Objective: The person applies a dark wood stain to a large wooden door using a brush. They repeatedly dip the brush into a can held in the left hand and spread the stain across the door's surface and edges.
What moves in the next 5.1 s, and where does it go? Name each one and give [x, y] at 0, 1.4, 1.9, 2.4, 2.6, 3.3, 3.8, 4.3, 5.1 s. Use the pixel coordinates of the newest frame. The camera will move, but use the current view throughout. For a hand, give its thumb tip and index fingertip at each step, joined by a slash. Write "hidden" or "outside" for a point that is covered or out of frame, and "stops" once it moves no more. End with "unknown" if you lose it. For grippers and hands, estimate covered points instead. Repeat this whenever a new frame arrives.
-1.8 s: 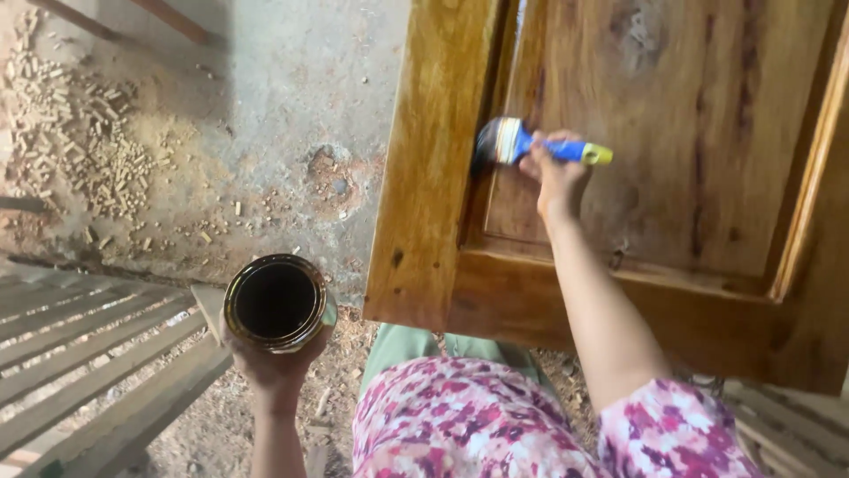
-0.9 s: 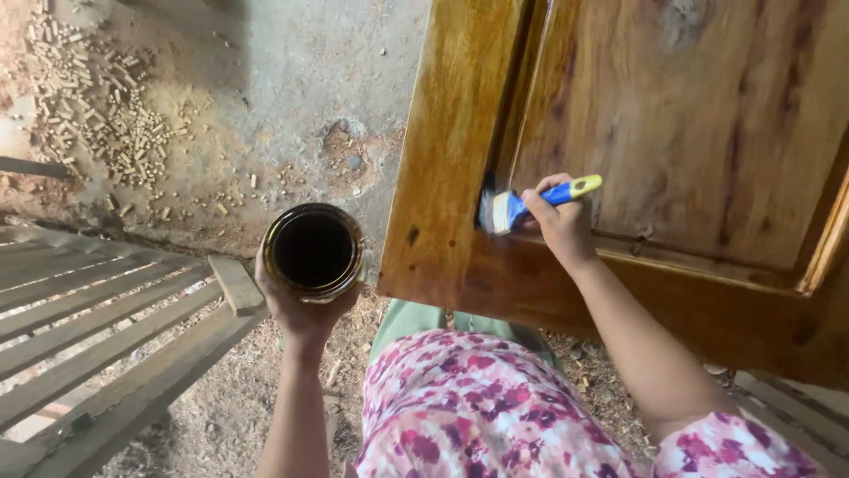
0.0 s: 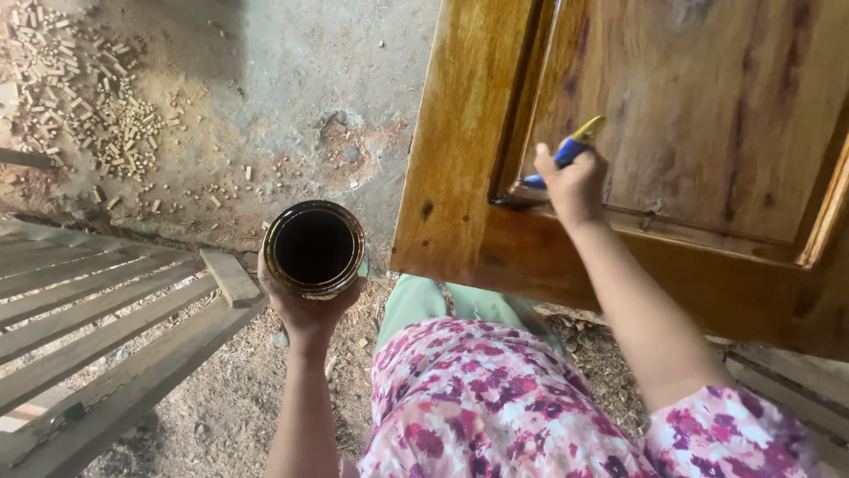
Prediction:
open metal can of wood stain: [314, 250] [375, 247] [388, 222] [357, 209] [351, 209] [344, 199] [326, 210] [379, 228] [478, 242]
paintbrush with blue and yellow handle: [554, 161] [791, 267] [563, 240] [715, 198] [576, 175] [628, 165] [717, 217] [814, 248] [796, 252]
left hand: [362, 283]/[270, 243] [415, 287]/[334, 239] [371, 239]/[367, 194] [390, 255]/[318, 191] [385, 254]/[308, 192] [377, 247]/[302, 180] [294, 213]/[304, 183] [350, 231]/[355, 197] [500, 285]/[449, 221]
right hand: [552, 143]/[568, 158] [787, 250]/[785, 268] [566, 224]/[574, 234] [704, 191]/[708, 196] [572, 163]/[575, 171] [618, 145]/[629, 163] [719, 202]/[726, 214] [831, 244]/[835, 249] [805, 235]/[808, 253]

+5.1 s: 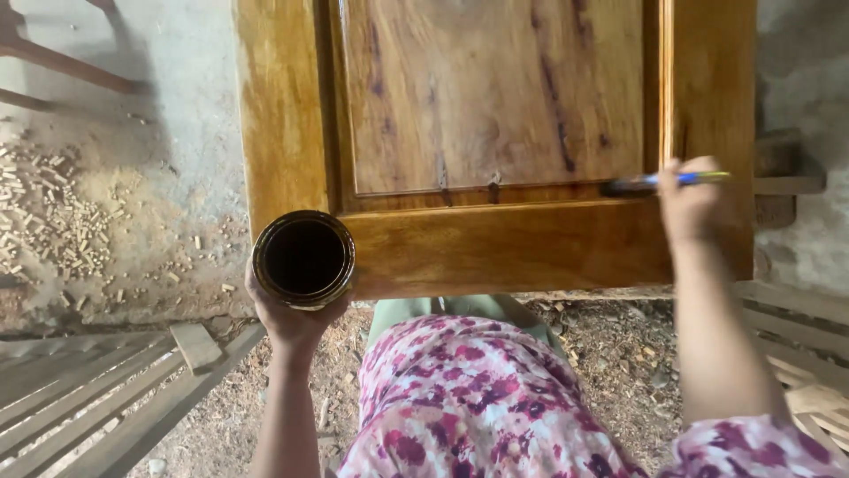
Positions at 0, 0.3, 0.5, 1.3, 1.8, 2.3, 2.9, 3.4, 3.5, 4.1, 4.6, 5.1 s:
open metal can of wood stain: [304, 260] [302, 273] [302, 276] [317, 278] [287, 300] [227, 306] [157, 280] [177, 313] [173, 322] [144, 298] [11, 273] outside
paintbrush with blue and yellow handle: [663, 182] [709, 189] [660, 191] [590, 168] [546, 211] [368, 187] [384, 165] [398, 181] [398, 196] [422, 178] [401, 196] [366, 181]
left hand: [342, 295]/[265, 248] [348, 302]/[264, 262] [288, 296]/[279, 253] [364, 305]/[271, 274] [331, 329]/[245, 297] [276, 332]/[180, 310] [191, 311]/[117, 275] [216, 341]/[135, 314] [233, 341]/[118, 330] [192, 326]/[87, 295] [57, 306]/outside [8, 261]/outside
right hand: [665, 163]/[674, 180] [704, 171]/[724, 176] [662, 171]/[670, 186] [581, 160]/[595, 169] [544, 192]/[560, 206] [352, 175]/[368, 183] [370, 154]/[381, 162] [394, 163]/[402, 167] [398, 176]/[407, 177] [414, 160]/[425, 163] [393, 191]/[402, 192] [358, 180]/[365, 184]

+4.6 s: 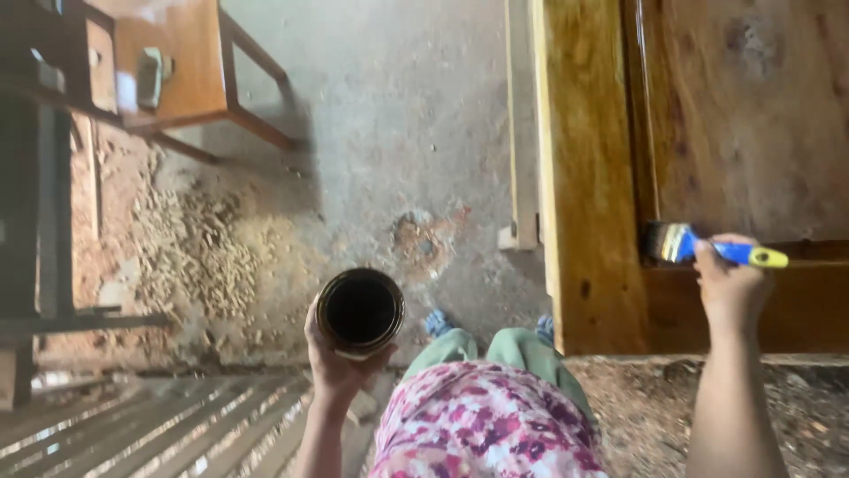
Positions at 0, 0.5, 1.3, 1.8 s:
open metal can of wood stain: [359, 312] [335, 265] [281, 89] outside
paintbrush with blue and yellow handle: [710, 248] [689, 234] outside [559, 114]
left hand: [392, 346]/[321, 299] [363, 301]/[298, 248] [267, 85]/[276, 76] [298, 7]/outside
right hand: [700, 243]/[710, 245] [677, 233]/[686, 236] outside [557, 114]/[562, 114]

